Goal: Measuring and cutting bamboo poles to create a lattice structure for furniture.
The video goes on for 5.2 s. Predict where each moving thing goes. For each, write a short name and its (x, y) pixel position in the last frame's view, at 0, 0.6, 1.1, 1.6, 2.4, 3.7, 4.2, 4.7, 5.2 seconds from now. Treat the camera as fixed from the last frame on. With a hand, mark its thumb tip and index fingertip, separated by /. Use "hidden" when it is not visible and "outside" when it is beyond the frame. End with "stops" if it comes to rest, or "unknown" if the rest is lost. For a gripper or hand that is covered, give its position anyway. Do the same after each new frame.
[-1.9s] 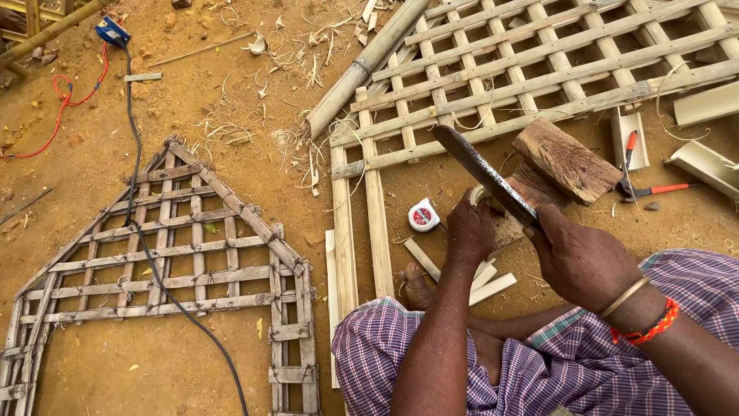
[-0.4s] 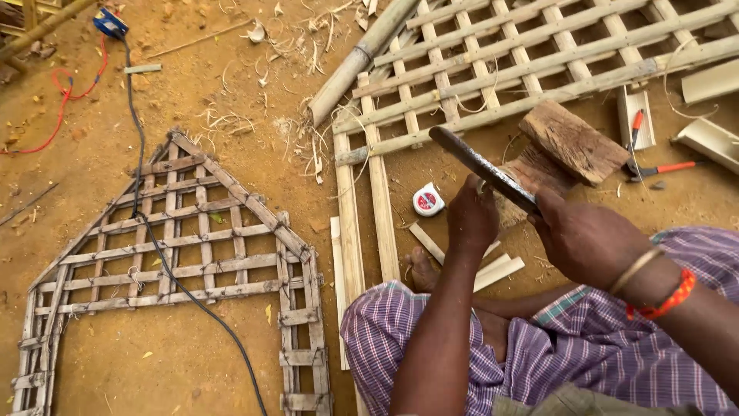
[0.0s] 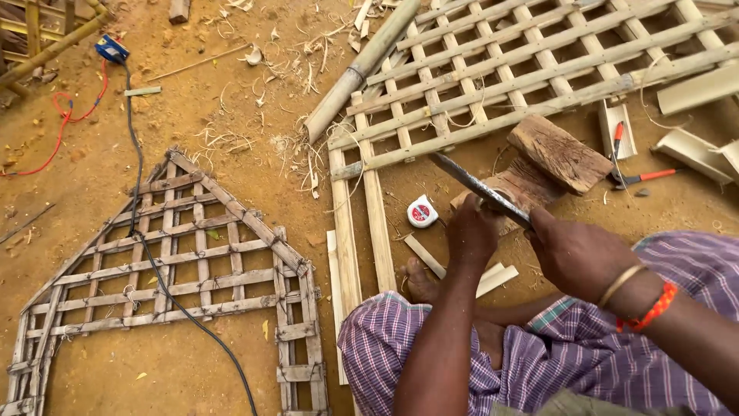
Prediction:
machete with dark blade: (485, 192) (488, 184) (489, 195) (516, 176) (537, 216) (512, 196) (516, 199) (521, 207) (527, 227)
short bamboo half-section: (482, 203) (490, 191) (492, 202) (509, 183) (500, 133) (489, 206) (489, 204) (497, 211) (490, 212)
left hand: (493, 208)/(483, 199) (490, 203)/(480, 193) (495, 207)/(481, 198) (515, 224)/(479, 196) (466, 182)/(450, 194) (490, 222)/(477, 213) (494, 224)/(481, 211) (499, 228)/(484, 218) (491, 222)/(477, 218)
right hand: (532, 238)/(546, 234) (535, 238)/(547, 229) (538, 243)/(541, 233) (553, 234)/(568, 231) (554, 257)/(557, 273) (543, 252)/(558, 254) (543, 257)/(563, 264) (551, 254)/(566, 252) (552, 273)/(564, 277)

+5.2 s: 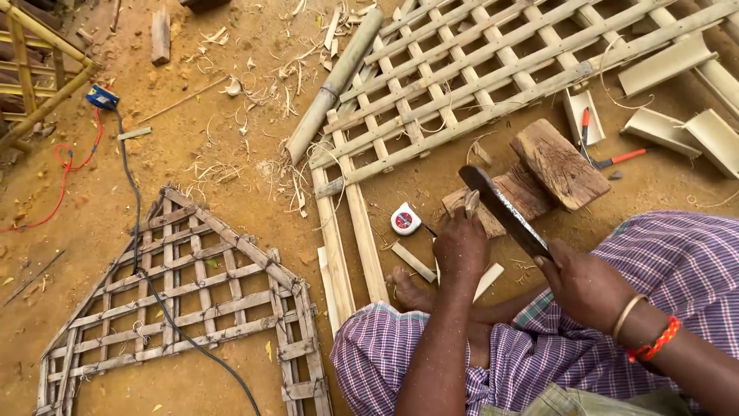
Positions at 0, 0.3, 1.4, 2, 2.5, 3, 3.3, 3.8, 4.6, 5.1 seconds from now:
machete with dark blade: (508, 215) (486, 180) (462, 185) (513, 188) (519, 245) (488, 217) (504, 208) (502, 189) (479, 178) (495, 210)
short bamboo half-section: (471, 203) (469, 198) (461, 197) (456, 204) hidden hidden hidden hidden hidden hidden
short bamboo half-section: (661, 132) (661, 132) (661, 132) (661, 132) (661, 132) (662, 112) (503, 119) (461, 201) (489, 207) (480, 214)
left hand: (474, 213)/(460, 210) (475, 214)/(461, 210) (474, 214)/(464, 207) (453, 228)/(448, 233) (591, 150)/(586, 147) (691, 133)/(670, 153) (503, 121)/(500, 117) (455, 215)/(446, 211) (487, 221)/(472, 214) (480, 228)/(469, 218)
right hand: (536, 258)/(549, 261) (524, 232)/(543, 237) (514, 242)/(529, 241) (536, 234)/(552, 247) (519, 268)/(534, 266) (510, 265)/(515, 256) (516, 246)/(520, 254) (531, 252)/(540, 252) (516, 238)/(536, 237) (530, 260)/(546, 260)

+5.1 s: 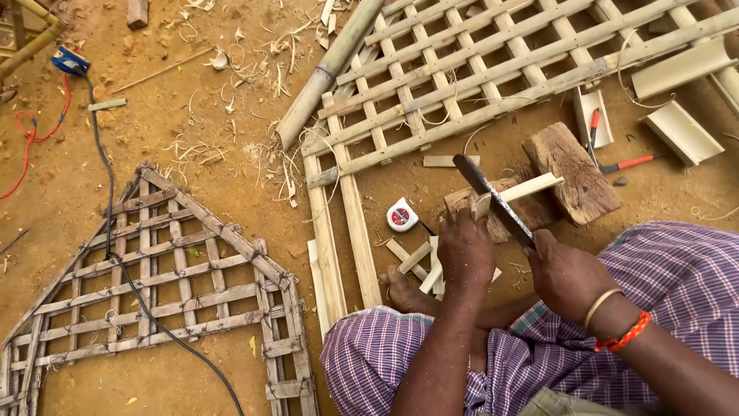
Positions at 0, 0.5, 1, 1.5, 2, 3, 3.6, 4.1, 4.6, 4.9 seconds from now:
machete with dark blade: (497, 203) (471, 169) (472, 173) (459, 187) (494, 211) (553, 162) (525, 171) (526, 166) (535, 153) (548, 190)
short bamboo half-section: (480, 206) (447, 203) (447, 203) (437, 222) (449, 223) hidden hidden hidden hidden hidden
curved bamboo slat: (529, 187) (529, 187) (529, 187) (529, 187) (529, 187) (510, 179) (512, 182) (513, 178) (525, 168) (551, 182)
left hand: (480, 220)/(469, 210) (476, 214)/(462, 207) (477, 212)/(463, 202) (475, 226)/(458, 208) (450, 245)/(439, 244) (507, 190)/(504, 182) (515, 191)/(511, 178) (517, 189)/(514, 173) (526, 186)/(519, 176) (525, 175)/(529, 169)
right hand: (528, 254)/(543, 253) (505, 228)/(518, 223) (507, 233)/(523, 233) (503, 235)/(515, 228) (530, 249)/(540, 246) (578, 227)/(591, 233) (554, 228)/(569, 226) (555, 228)/(570, 227) (574, 225)/(590, 227) (578, 228)/(589, 227)

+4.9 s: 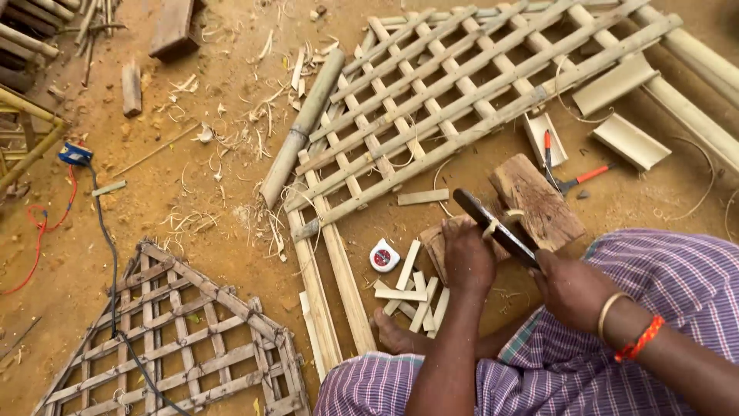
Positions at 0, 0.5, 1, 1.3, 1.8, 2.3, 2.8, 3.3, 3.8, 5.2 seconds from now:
machete with dark blade: (499, 230) (542, 211) (471, 233) (484, 211) (526, 238) (458, 224) (452, 220) (463, 243) (448, 223) (498, 246)
short bamboo half-section: (630, 142) (630, 142) (600, 162) (614, 118) (431, 255) (464, 243) (460, 239) (452, 238) (455, 241) (425, 302)
curved bamboo slat: (494, 225) (451, 288) hidden hidden hidden hidden hidden hidden hidden hidden
left hand: (477, 217)/(480, 210) (454, 294)/(433, 278) (618, 146)/(594, 170) (632, 115)/(612, 113) (434, 258)/(429, 258) (458, 263)/(448, 265) (459, 269)/(444, 263) (448, 265)/(442, 264) (448, 263)/(442, 265) (443, 309)/(429, 301)
right hand: (533, 264)/(543, 261) (551, 249)/(564, 270) (516, 289)/(520, 293) (522, 289)/(515, 283) (539, 278)/(553, 293) (495, 292)/(513, 290) (491, 280)/(508, 284) (498, 289)/(512, 287) (492, 290)/(506, 292) (521, 284)/(537, 303)

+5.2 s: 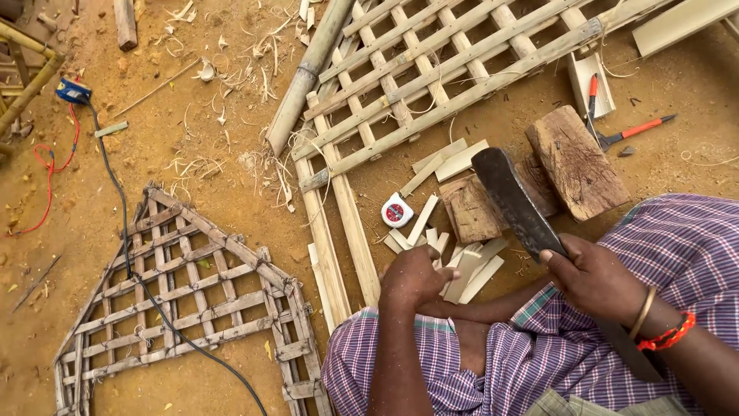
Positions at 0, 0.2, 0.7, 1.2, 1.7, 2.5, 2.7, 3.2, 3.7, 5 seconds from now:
machete with dark blade: (520, 210) (519, 208) (538, 187) (542, 192) (557, 201) (472, 209) (462, 215) (484, 238) (457, 197) (562, 164)
curved bamboo slat: (461, 161) (461, 161) (461, 161) (452, 173) (446, 150) (473, 206) (472, 206) (467, 213) (467, 200) hidden
left hand: (455, 272)/(441, 263) (436, 191)/(428, 191) (491, 113)/(486, 116) (459, 155)/(457, 148) (452, 147)/(442, 150) (471, 221)/(465, 215) (473, 222)/(464, 214) (467, 224)/(462, 220) (468, 219)/(461, 214) (425, 215)/(419, 224)
right hand: (541, 251)/(555, 271) (520, 263)/(528, 270) (516, 277)/(526, 274) (527, 272)/(538, 267) (543, 268)/(548, 272) (524, 273)/(545, 272) (521, 267)/(536, 268) (514, 260)/(530, 268) (505, 246)/(526, 252) (599, 102)/(607, 138)

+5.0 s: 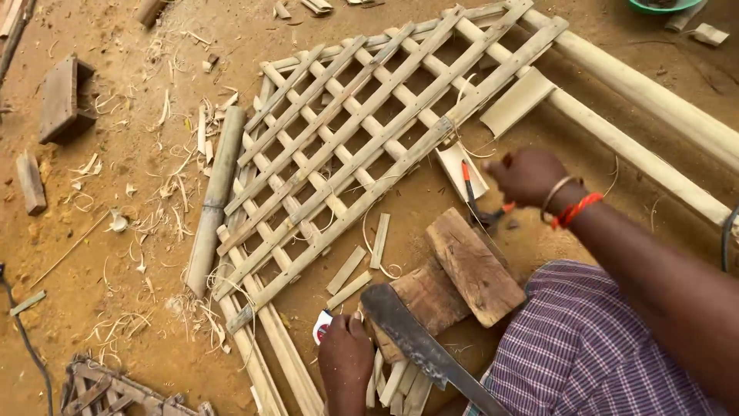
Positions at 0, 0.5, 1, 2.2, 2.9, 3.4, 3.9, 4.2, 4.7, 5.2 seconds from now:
machete with dark blade: (421, 344) (421, 344) (431, 334) (422, 369) (367, 393) (417, 363) outside outside (396, 347) (453, 351)
long bamboo half-section: (517, 102) (541, 60) (366, 291) (412, 299) (415, 300) (412, 300) (404, 296) (405, 294) (392, 278) hidden
left hand: (355, 311)/(354, 317) (354, 268)/(352, 268) (366, 303)/(364, 290) (422, 305)/(388, 295) (424, 305)/(402, 299) (419, 314)/(396, 303) (415, 308)/(408, 304) (421, 320)/(401, 305) (420, 315)/(406, 299) (395, 322)/(383, 331)
right hand: (484, 164)/(504, 194) (546, 96)/(556, 101) (482, 345)/(500, 320) (496, 356)/(504, 350) (470, 359)/(484, 351) (496, 351)/(505, 346) (459, 376)/(475, 359) (461, 368)/(476, 359) (476, 338)/(481, 326) (495, 314)/(526, 321)

